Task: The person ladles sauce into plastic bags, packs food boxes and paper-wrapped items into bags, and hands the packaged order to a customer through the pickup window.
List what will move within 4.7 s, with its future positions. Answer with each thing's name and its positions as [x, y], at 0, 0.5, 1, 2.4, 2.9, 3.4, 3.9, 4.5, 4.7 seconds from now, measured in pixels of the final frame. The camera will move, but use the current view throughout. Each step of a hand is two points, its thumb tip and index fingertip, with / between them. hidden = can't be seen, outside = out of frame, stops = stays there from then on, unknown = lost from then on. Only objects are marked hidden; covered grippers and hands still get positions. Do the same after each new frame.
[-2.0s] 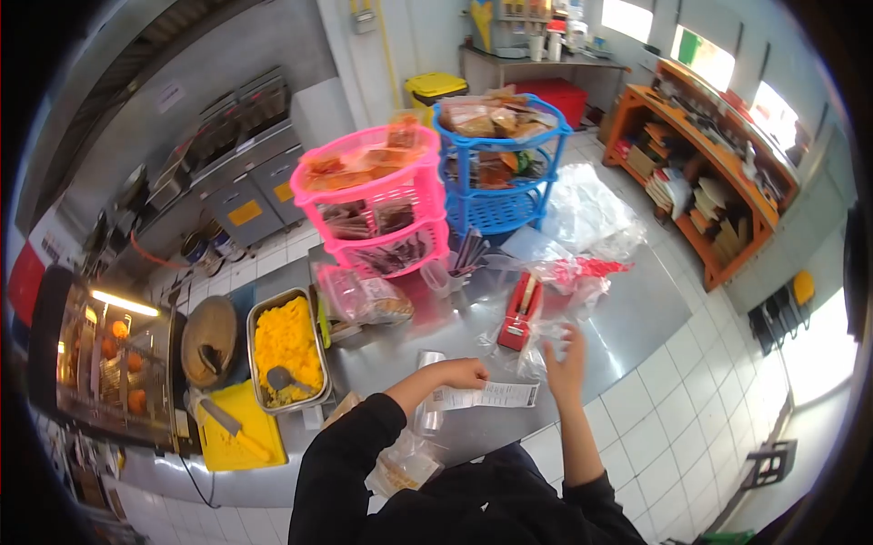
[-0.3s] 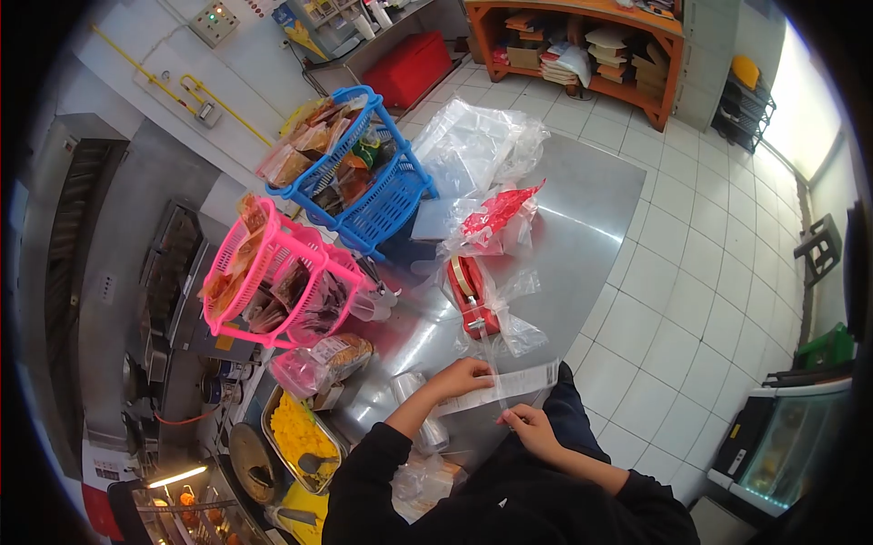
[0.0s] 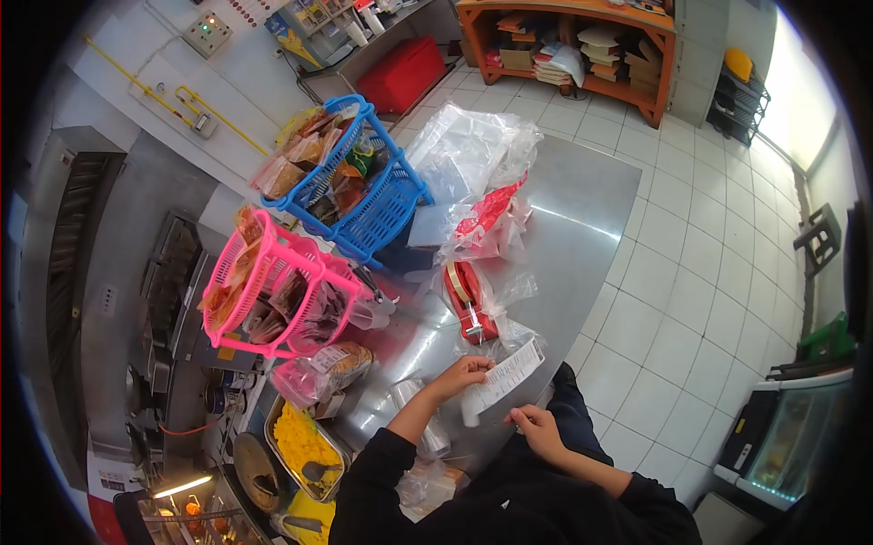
white printed paper receipt: [502, 379] [514, 365] [402, 483] hidden hidden hidden [679, 46] hidden hidden
clear plastic bag of food boxes: [427, 488] [427, 488] [427, 488] [419, 492] [427, 473] [643, 80] [693, 75] outside outside
left hand: [491, 374]/[497, 375] [487, 341]/[487, 351] [359, 501]/[364, 489] [422, 507]/[413, 483] [371, 496]/[351, 482] [653, 37]/[635, 30] [682, 48]/[676, 46] unknown
right hand: [514, 412]/[507, 422] [516, 402]/[513, 413] [444, 478]/[459, 474] [507, 438]/[494, 426] [792, 251]/[788, 253] [721, 126]/[717, 120] [681, 54]/[684, 57] unknown

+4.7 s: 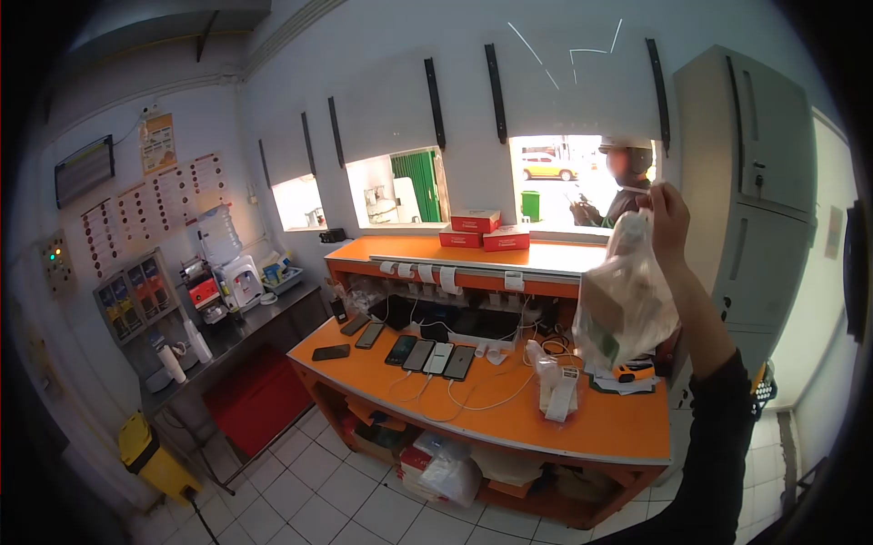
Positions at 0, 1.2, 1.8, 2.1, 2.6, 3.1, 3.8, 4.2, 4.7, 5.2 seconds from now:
clear plastic bag of food boxes: [623, 307] [581, 248] [570, 246] [575, 236] stops
left hand: outside/[392, 544] [471, 329]/[460, 322] [467, 330]/[458, 325] [467, 330]/[458, 320] [465, 335]/[456, 324] [423, 353]/[412, 338] [250, 384]/[247, 381] [259, 332]/[259, 323] [297, 260]/[298, 249] [331, 235]/[335, 227]
right hand: [655, 187]/[649, 196] [590, 184]/[591, 181] [563, 198]/[578, 193] [542, 219]/[560, 209] [557, 321]/[571, 311] [486, 319]/[493, 312] [334, 358]/[340, 344] [330, 362]/[332, 349] [361, 355]/[371, 353] [296, 309]/[300, 307]

